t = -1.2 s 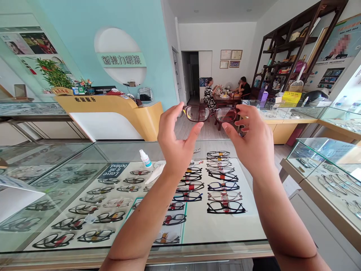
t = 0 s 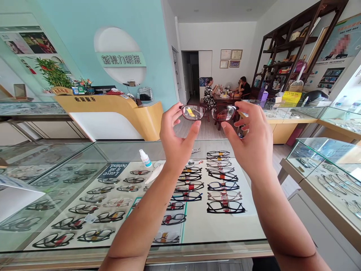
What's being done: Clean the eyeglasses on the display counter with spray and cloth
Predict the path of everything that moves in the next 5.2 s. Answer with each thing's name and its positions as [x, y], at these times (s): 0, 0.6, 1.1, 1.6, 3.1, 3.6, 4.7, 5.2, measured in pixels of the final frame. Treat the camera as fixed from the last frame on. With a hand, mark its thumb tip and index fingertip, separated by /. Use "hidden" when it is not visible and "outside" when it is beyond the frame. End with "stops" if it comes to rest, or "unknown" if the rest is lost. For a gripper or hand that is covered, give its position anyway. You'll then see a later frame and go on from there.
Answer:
dark red eyeglasses with yellow tag: [210, 111] [211, 113] [204, 111] [206, 113] [200, 108] [206, 113] [200, 113] [206, 117]
left hand: [200, 124]/[181, 104] [203, 126]/[181, 105] [196, 123]/[175, 101] [201, 126]/[176, 104] [192, 121]/[169, 101] [200, 124]/[174, 105] [195, 124]/[165, 105] [202, 126]/[176, 110]
right hand: [226, 124]/[231, 102] [225, 125]/[229, 103] [226, 125]/[227, 101] [226, 120]/[227, 98] [228, 118]/[222, 102] [232, 113]/[224, 104] [235, 116]/[227, 99] [236, 112]/[229, 111]

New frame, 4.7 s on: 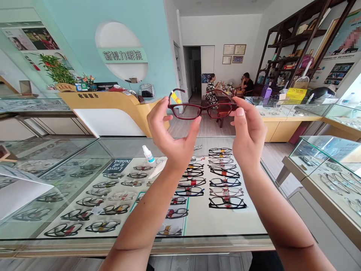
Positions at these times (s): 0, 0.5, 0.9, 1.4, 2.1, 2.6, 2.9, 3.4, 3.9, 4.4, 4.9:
dark red eyeglasses with yellow tag: [203, 108] [209, 113] [207, 145] [200, 151] [201, 153] [203, 153] [208, 155] [207, 156] [207, 158] [205, 151] [199, 152]
left hand: [199, 120]/[168, 101] [205, 123]/[179, 105] [203, 150]/[185, 135] [196, 156]/[182, 142] [198, 157]/[185, 142] [200, 157]/[186, 142] [205, 161]/[195, 145] [205, 163]/[197, 146] [207, 164]/[196, 146] [203, 159]/[201, 160] [200, 154]/[197, 155]
right hand: [240, 111]/[231, 94] [240, 108]/[233, 107] [232, 144]/[231, 139] [220, 153]/[218, 151] [221, 154]/[216, 153] [221, 150]/[218, 149] [212, 158]/[210, 161] [210, 159]/[210, 164] [210, 160]/[208, 163] [211, 157]/[210, 159] [207, 165]/[200, 161]

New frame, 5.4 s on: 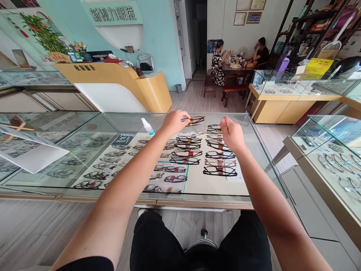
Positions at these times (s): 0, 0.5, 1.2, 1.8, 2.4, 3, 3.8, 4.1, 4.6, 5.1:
dark red eyeglasses with yellow tag: [193, 120] [195, 128] [186, 128] stops
thin round metal-framed eyeglasses: hidden [196, 123] [194, 123] [204, 122] [200, 125] [201, 128] [200, 126] [201, 126] [201, 127] [208, 130]
left hand: [189, 121]/[190, 121] [190, 128]/[191, 127] [192, 126]/[190, 125] [204, 122]/[201, 125] [200, 131]/[198, 132] [201, 132]/[200, 132] [200, 130]/[200, 130] [199, 130]/[199, 131] [201, 132]/[200, 132] [206, 138]/[204, 136]
right hand: [221, 118]/[224, 129] [211, 122]/[226, 136] [223, 111]/[231, 132] [212, 120]/[223, 134] [202, 137]/[203, 138] [202, 136]/[205, 138] [209, 133]/[211, 136] [221, 123]/[219, 126] [211, 126]/[216, 126] [209, 130]/[215, 121]

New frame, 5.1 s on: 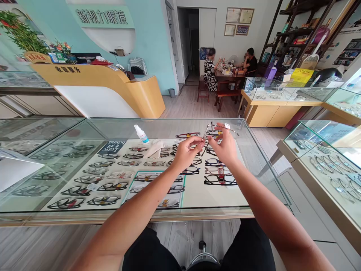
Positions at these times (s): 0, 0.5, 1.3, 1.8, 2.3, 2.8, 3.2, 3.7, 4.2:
thin round metal-framed eyeglasses: [208, 136] [195, 130] [195, 130] [203, 135] [209, 130] [211, 130] [207, 131] [199, 138] [202, 137]
small white spray bottle with blue label: [142, 134] [142, 134] [142, 134] [142, 134] [142, 134] [154, 133] [169, 132] [185, 141] [186, 142]
left hand: [206, 145]/[204, 143] [196, 135]/[194, 135] [196, 135]/[194, 135] [203, 142]/[196, 136] [145, 128]/[124, 123] unknown
right hand: [209, 136]/[214, 127] [214, 138]/[216, 128] [202, 141]/[207, 128] [198, 147]/[195, 143] [203, 140]/[199, 134] [205, 138]/[201, 135] [204, 139]/[199, 140] [199, 143]/[192, 148] [201, 140]/[194, 145]

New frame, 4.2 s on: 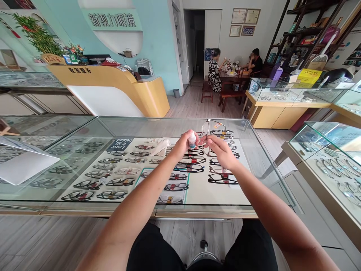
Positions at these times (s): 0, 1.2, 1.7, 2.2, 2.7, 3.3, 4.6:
thin round metal-framed eyeglasses: [207, 136] [213, 132] stops
small white spray bottle with blue label: [192, 140] [144, 129] [144, 132] stops
beige cleaning cloth: [162, 148] [162, 148] [162, 148] [162, 148] [163, 146] [164, 133] [203, 152]
left hand: [193, 129]/[196, 141] [156, 129]/[149, 126] [154, 134]/[149, 129] [151, 126]/[137, 117] [170, 147]/[166, 142] [164, 121]/[163, 126] [205, 139]/[209, 142]
right hand: [207, 139]/[199, 144] [213, 133]/[205, 137] [213, 133]/[205, 137] [213, 134]/[204, 137] [212, 134]/[205, 138] [213, 133]/[205, 138] [211, 135]/[201, 138]

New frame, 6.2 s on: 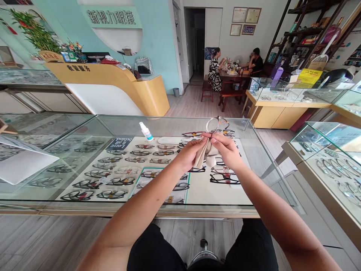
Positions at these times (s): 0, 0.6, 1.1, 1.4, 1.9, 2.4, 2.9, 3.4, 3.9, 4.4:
left hand: [208, 138]/[210, 143] [211, 141]/[210, 144] [210, 143]/[210, 140] [215, 146]/[214, 145] [215, 147]/[216, 140] [217, 147]/[213, 143] [212, 140]/[212, 144] [215, 145]/[217, 144] [213, 141]/[211, 141] [200, 130]/[202, 136]
right hand: [210, 138]/[200, 140] [209, 139]/[198, 138] [211, 138]/[200, 136] [213, 133]/[204, 138] [217, 131]/[207, 135] [212, 135]/[201, 139] [209, 139]/[199, 141] [218, 130]/[208, 137] [211, 135]/[199, 139] [221, 129]/[209, 134]

